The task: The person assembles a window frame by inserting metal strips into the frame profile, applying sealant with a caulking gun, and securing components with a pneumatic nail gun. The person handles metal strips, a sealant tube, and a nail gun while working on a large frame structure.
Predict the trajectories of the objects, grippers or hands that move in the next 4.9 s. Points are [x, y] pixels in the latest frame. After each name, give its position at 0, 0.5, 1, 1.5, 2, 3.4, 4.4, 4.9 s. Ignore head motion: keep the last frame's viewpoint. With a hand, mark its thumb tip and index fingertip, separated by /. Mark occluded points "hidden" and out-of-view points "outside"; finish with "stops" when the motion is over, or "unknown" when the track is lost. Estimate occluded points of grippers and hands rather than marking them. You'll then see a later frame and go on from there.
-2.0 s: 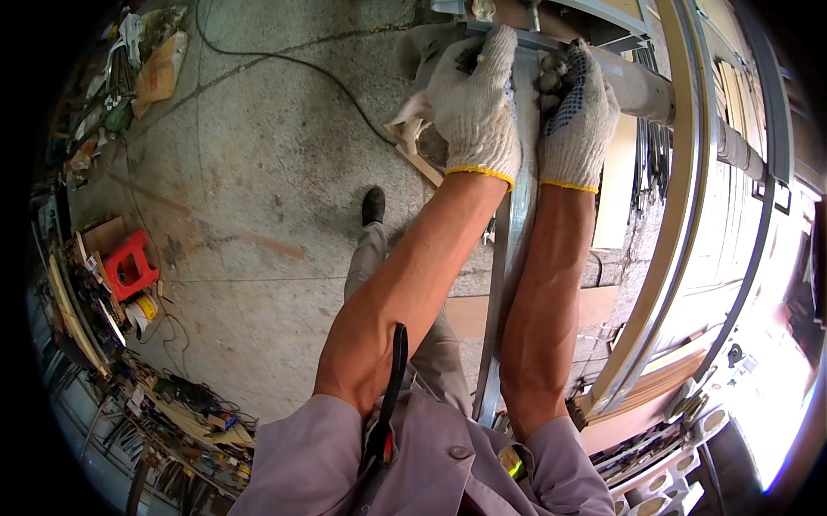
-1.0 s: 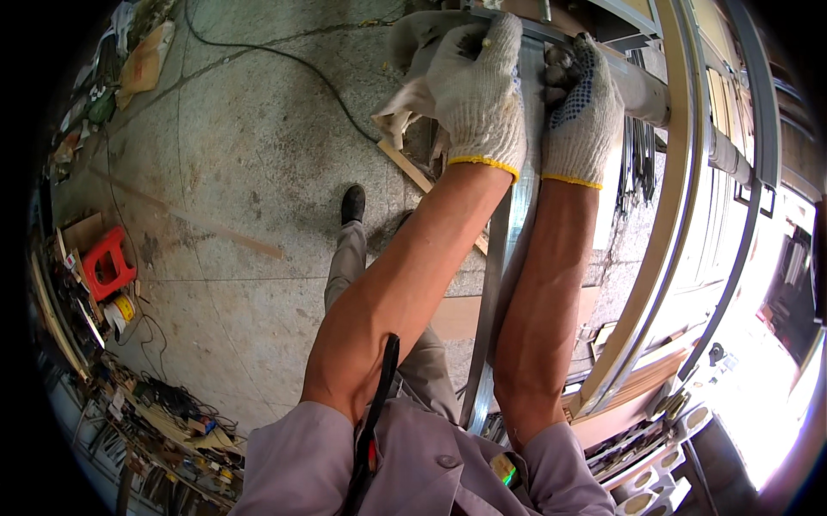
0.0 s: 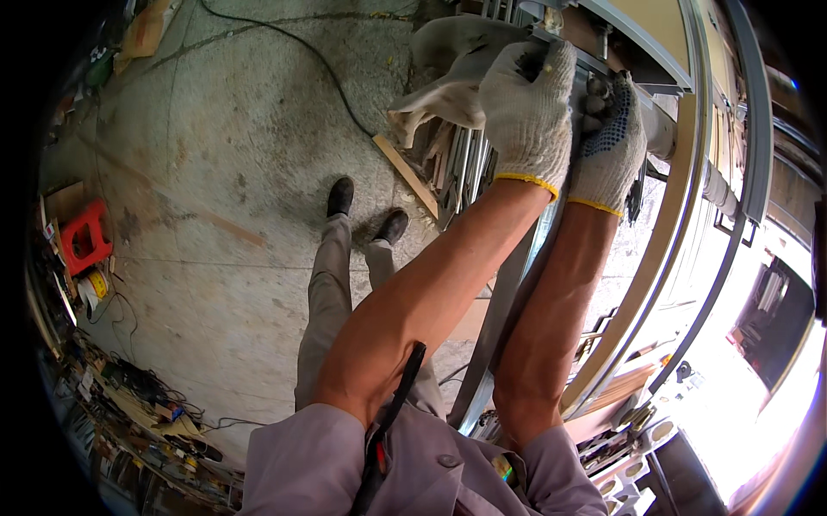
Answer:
long galvanized metal rail with end bracket: [514, 277] [514, 279] [526, 258] [526, 230] [504, 223] [512, 228] [527, 316] [510, 305]
left hand: [576, 53]/[559, 55] [566, 46]/[556, 55] [560, 44]/[538, 51] [521, 28]/[530, 54] [510, 19]/[514, 48] [507, 24]/[511, 59] [639, 87]/[626, 92] [637, 96]/[608, 67]
right hand: [628, 81]/[608, 75] [628, 81]/[610, 77] [619, 77]/[600, 82] [607, 66]/[578, 71] [621, 74]/[584, 70] [616, 78]/[585, 64] [610, 82]/[567, 82] [609, 75]/[569, 73]

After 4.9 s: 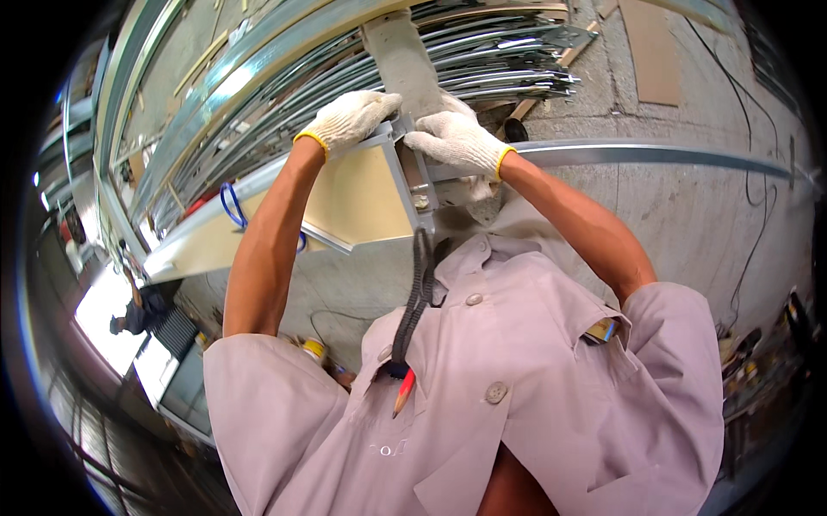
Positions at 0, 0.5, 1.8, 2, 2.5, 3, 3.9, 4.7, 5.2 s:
long galvanized metal rail with end bracket: [601, 152] [588, 145] [600, 152] [597, 155] [594, 160] [590, 160] [585, 155] stops
left hand: [396, 102]/[385, 112] [383, 104]/[403, 96] [390, 112]/[382, 125] [388, 116]/[382, 121] [389, 115]/[377, 129] [402, 108]/[378, 138] [407, 119]/[395, 135] [389, 116]/[388, 130] [379, 94]/[384, 120]

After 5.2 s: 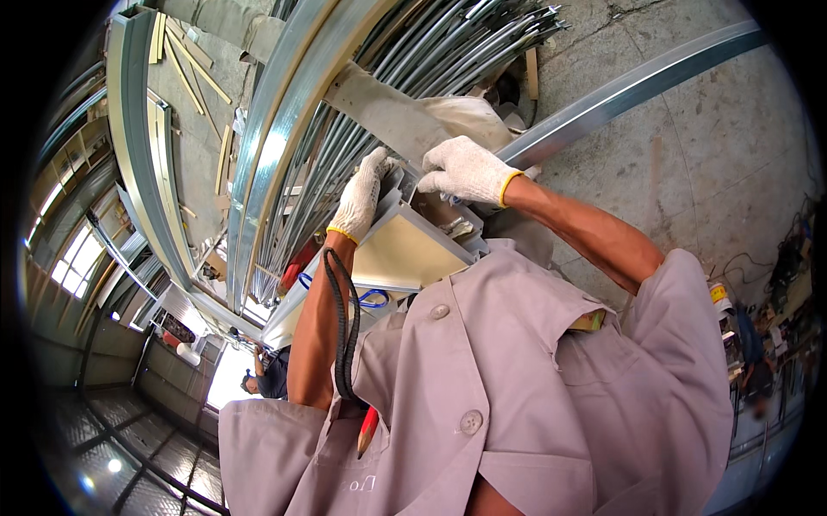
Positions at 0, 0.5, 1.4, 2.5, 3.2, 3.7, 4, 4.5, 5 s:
left hand: [377, 151]/[396, 169] [393, 170]/[404, 178] [397, 173]/[403, 185] [411, 159]/[417, 171] [412, 158]/[416, 163] stops
right hand: [423, 190]/[433, 183] [424, 185]/[429, 182] [425, 188]/[430, 181] [419, 190]/[428, 178] [423, 159]/[426, 164] [433, 97]/[421, 99] [408, 98]/[397, 98] [412, 102]/[406, 102] [435, 190]/[440, 177]

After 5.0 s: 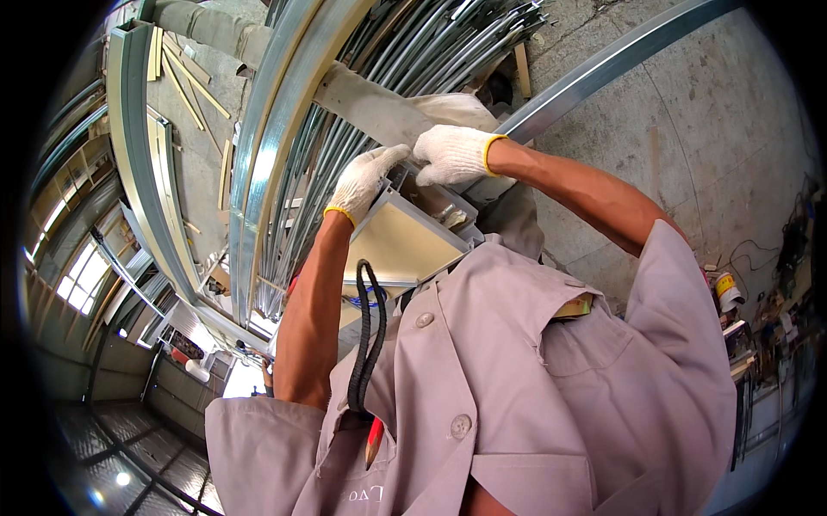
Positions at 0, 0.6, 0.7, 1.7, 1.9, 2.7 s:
left hand: [400, 146]/[408, 158] [378, 163]/[386, 155] [378, 161]/[383, 151] [450, 261]/[442, 235] [447, 252]/[443, 238] [444, 253]/[440, 239]

